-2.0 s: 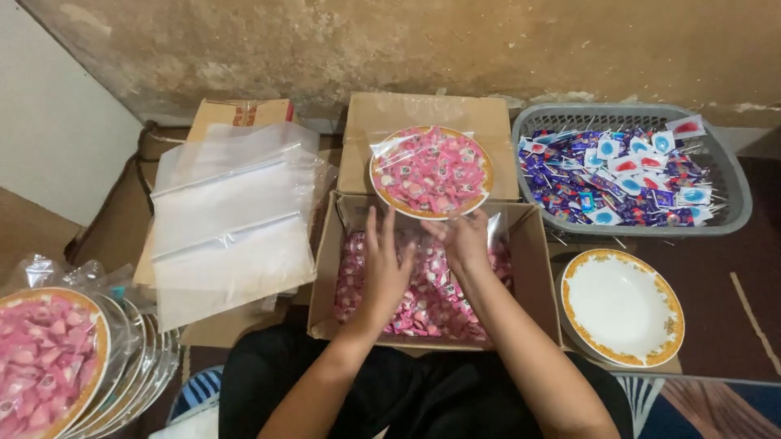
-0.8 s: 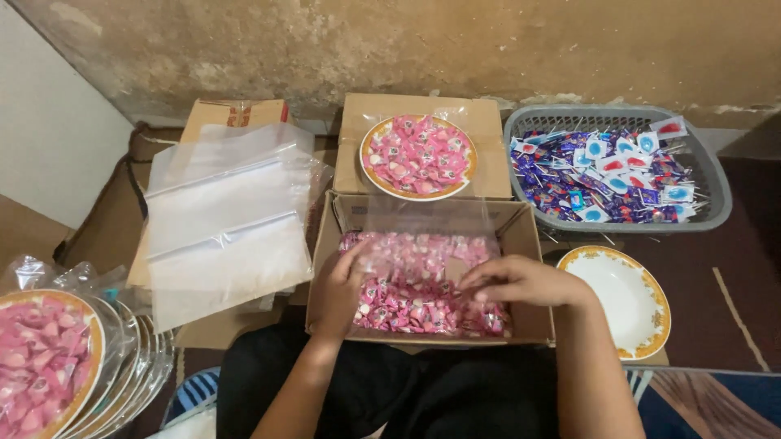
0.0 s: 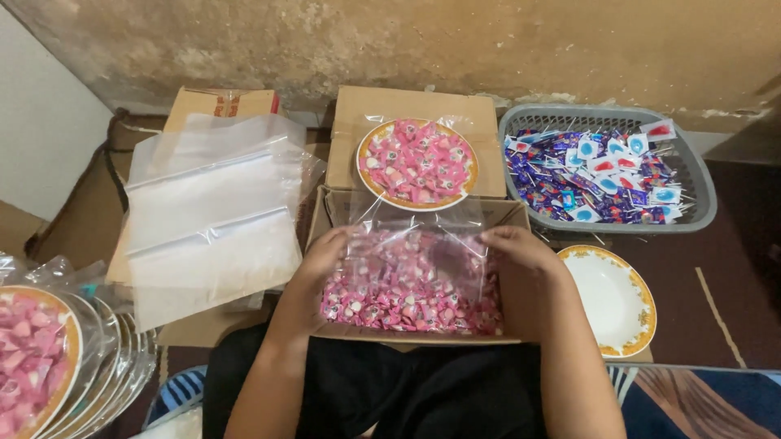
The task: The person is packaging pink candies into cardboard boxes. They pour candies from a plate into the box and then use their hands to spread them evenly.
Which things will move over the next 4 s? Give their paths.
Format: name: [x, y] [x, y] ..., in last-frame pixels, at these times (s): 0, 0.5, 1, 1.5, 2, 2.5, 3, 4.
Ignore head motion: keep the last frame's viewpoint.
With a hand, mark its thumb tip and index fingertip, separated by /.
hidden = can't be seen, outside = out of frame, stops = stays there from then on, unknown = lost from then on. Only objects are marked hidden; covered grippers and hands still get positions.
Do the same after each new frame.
plastic-wrapped plate of pink candies: [417, 165] [417, 170] [415, 173] [414, 177] [411, 175] [416, 179] [421, 196] [417, 208]
left hand: [355, 232]/[362, 226] [350, 226]/[363, 227] [360, 221]/[359, 225] [352, 225]/[359, 227] [363, 220]/[374, 226] [331, 208]/[359, 202] [347, 216]/[363, 205] [357, 217]/[377, 217]
right hand: [481, 238]/[481, 242] [476, 230]/[480, 235] [477, 216]/[477, 217] [475, 215]/[475, 220] [467, 198]/[451, 207] [457, 207]/[459, 200] [467, 215]/[458, 208] [476, 209]/[465, 210]

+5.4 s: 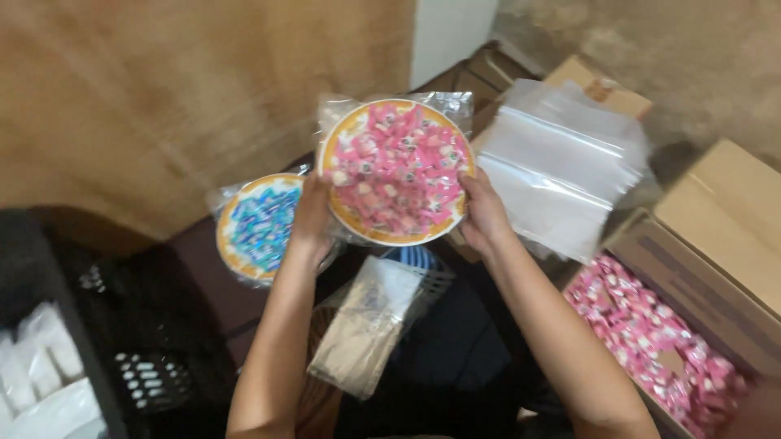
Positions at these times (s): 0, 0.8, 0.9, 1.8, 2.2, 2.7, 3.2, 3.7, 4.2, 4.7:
plastic-wrapped plate of pink candies: [397, 172] [307, 197] [305, 199] [304, 200] [299, 191] stops
pack of folded plastic bags: [365, 324] [365, 324] [365, 324] [365, 324] [385, 307] [390, 308] [397, 306] [397, 308] [402, 279] [402, 279]
clear plastic bag: [545, 195] [545, 195] [545, 195] [545, 195] [545, 195] [545, 195] [545, 195] [591, 177] [597, 191] [630, 222]
left hand: [328, 169]/[332, 161] [229, 215]/[232, 206] [231, 217]/[235, 209] [280, 217]/[269, 200] [409, 318]/[393, 271] [388, 291]/[394, 277] [398, 293]/[391, 255] [472, 271]/[480, 241] [546, 221]/[561, 183] [601, 212]/[615, 181]
right hand: [464, 174]/[462, 164] [325, 208]/[341, 175] [308, 214]/[340, 174] [354, 255]/[347, 227] [411, 312]/[405, 260] [423, 286]/[414, 255] [442, 250]/[444, 229] [540, 222]/[559, 200] [579, 222]/[587, 221] [665, 215]/[669, 210]

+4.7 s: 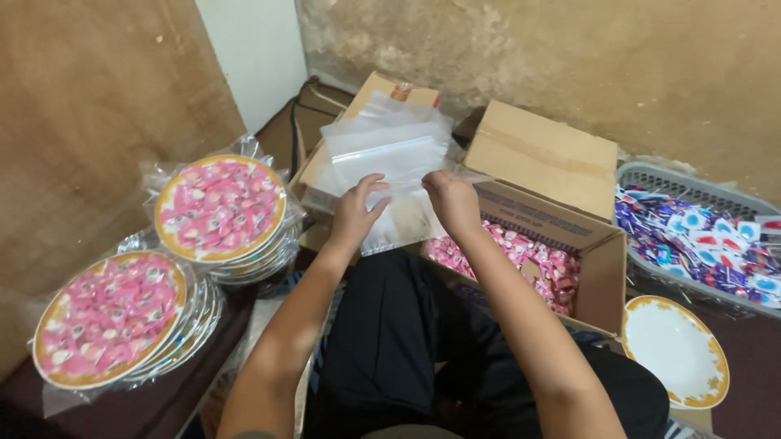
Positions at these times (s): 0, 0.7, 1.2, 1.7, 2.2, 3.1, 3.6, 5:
clear plastic bag: [409, 201] [538, 133] [510, 165] [501, 225] [546, 166] [520, 209] [531, 211] [512, 194]
clear plastic bag: hidden [418, 215] [392, 208] stops
empty white plate with gold rim: [675, 351] [675, 351] [675, 351] [675, 351] [675, 351] [675, 351] [675, 351] [715, 357]
left hand: [386, 202]/[382, 177] [413, 200]/[416, 192] [458, 207]/[485, 199] [488, 192]/[501, 180] [503, 162]/[520, 135] [473, 202]/[470, 181] [495, 200]/[491, 177] [665, 334]/[636, 319]
right hand: [425, 188]/[425, 183] [544, 134]/[537, 132] [572, 173]/[597, 164] [557, 221]/[529, 227] [620, 179]/[638, 164] [573, 228]/[572, 219] [581, 225]/[591, 214] [733, 415]/[739, 411]

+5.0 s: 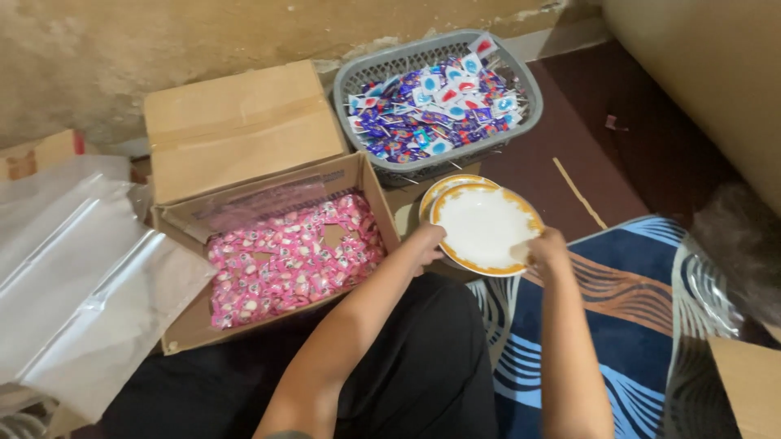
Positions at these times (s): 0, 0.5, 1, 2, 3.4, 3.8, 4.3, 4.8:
clear plastic bag: [262, 189] [262, 189] [269, 184] [275, 188] [273, 189] [275, 186] [277, 188] [281, 189]
empty white plate with gold rim: [486, 228] [407, 183] [322, 188] [319, 265] stops
left hand: [448, 235]/[429, 228] [334, 196]/[333, 186] [241, 228]/[216, 233] [230, 235]/[206, 230] [241, 235]/[220, 234] [254, 239]/[254, 232] [227, 230]/[231, 230] [247, 241]/[238, 225]
right hand: [531, 245]/[533, 235] [463, 193]/[475, 174] [380, 187]/[391, 168] [330, 209]/[335, 197] [323, 192]/[321, 173] [328, 188]/[327, 168] [332, 197]/[334, 177] [346, 185]/[353, 172]

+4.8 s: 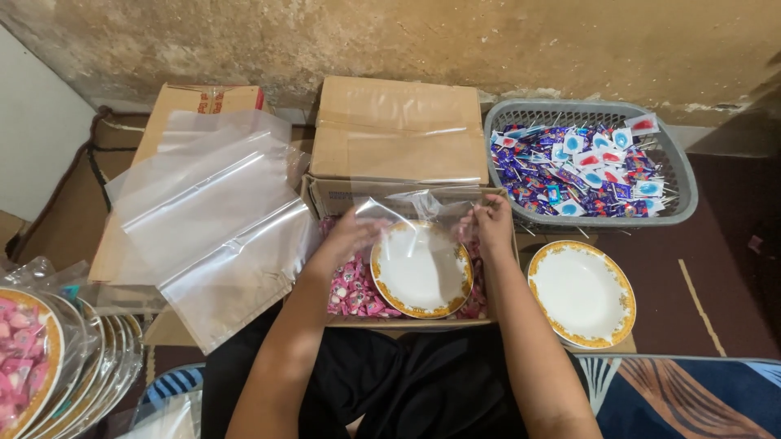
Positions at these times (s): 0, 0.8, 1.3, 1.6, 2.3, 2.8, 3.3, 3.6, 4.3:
clear plastic bag: [415, 185] [407, 198] [406, 199] [411, 204] [398, 189] [399, 187] [396, 180] [433, 92] [403, 115]
left hand: [381, 223]/[371, 205] [371, 208]/[371, 219] [382, 211]/[380, 220] [386, 214]/[387, 221] [403, 238]/[404, 223] [385, 233]/[392, 228] [340, 215]/[339, 207] [330, 93]/[330, 61] [355, 190]/[351, 188]
right hand: [479, 203]/[490, 193] [457, 211]/[472, 197] [394, 246]/[401, 226] [414, 234]/[410, 220] [409, 227]/[416, 231] [409, 232]/[412, 232] [458, 205]/[463, 201] [517, 81]/[509, 71] [436, 211]/[467, 183]

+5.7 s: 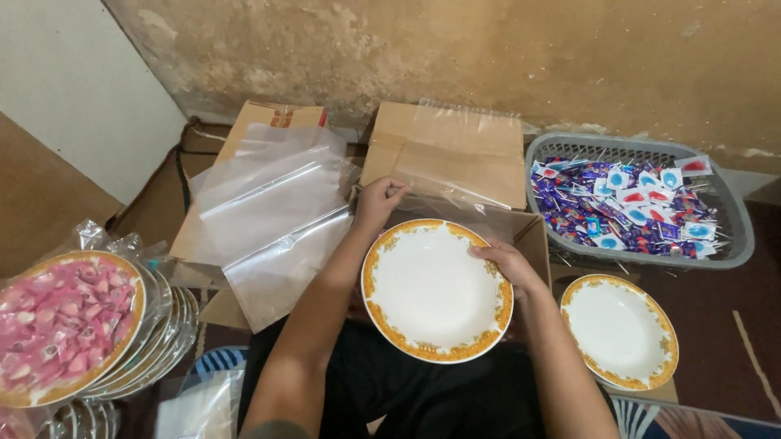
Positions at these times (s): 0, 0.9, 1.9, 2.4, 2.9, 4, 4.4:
clear plastic bag: [458, 173] [452, 188] [457, 163] [458, 151] [453, 146] [436, 149] [440, 146]
empty white plate with gold rim: [437, 290] [435, 271] [463, 220] [466, 197] [453, 182] [450, 196] [449, 193]
left hand: [408, 191]/[405, 187] [405, 204]/[401, 201] [413, 216]/[401, 197] [413, 217]/[406, 202] [399, 194]/[385, 186] [396, 173]/[403, 185] [410, 155]/[405, 159]
right hand: [481, 251]/[474, 247] [484, 243]/[481, 224] [519, 221]/[522, 219] [508, 216]/[520, 213] [491, 209]/[507, 201] [486, 221]/[485, 227] [490, 219]/[488, 224]

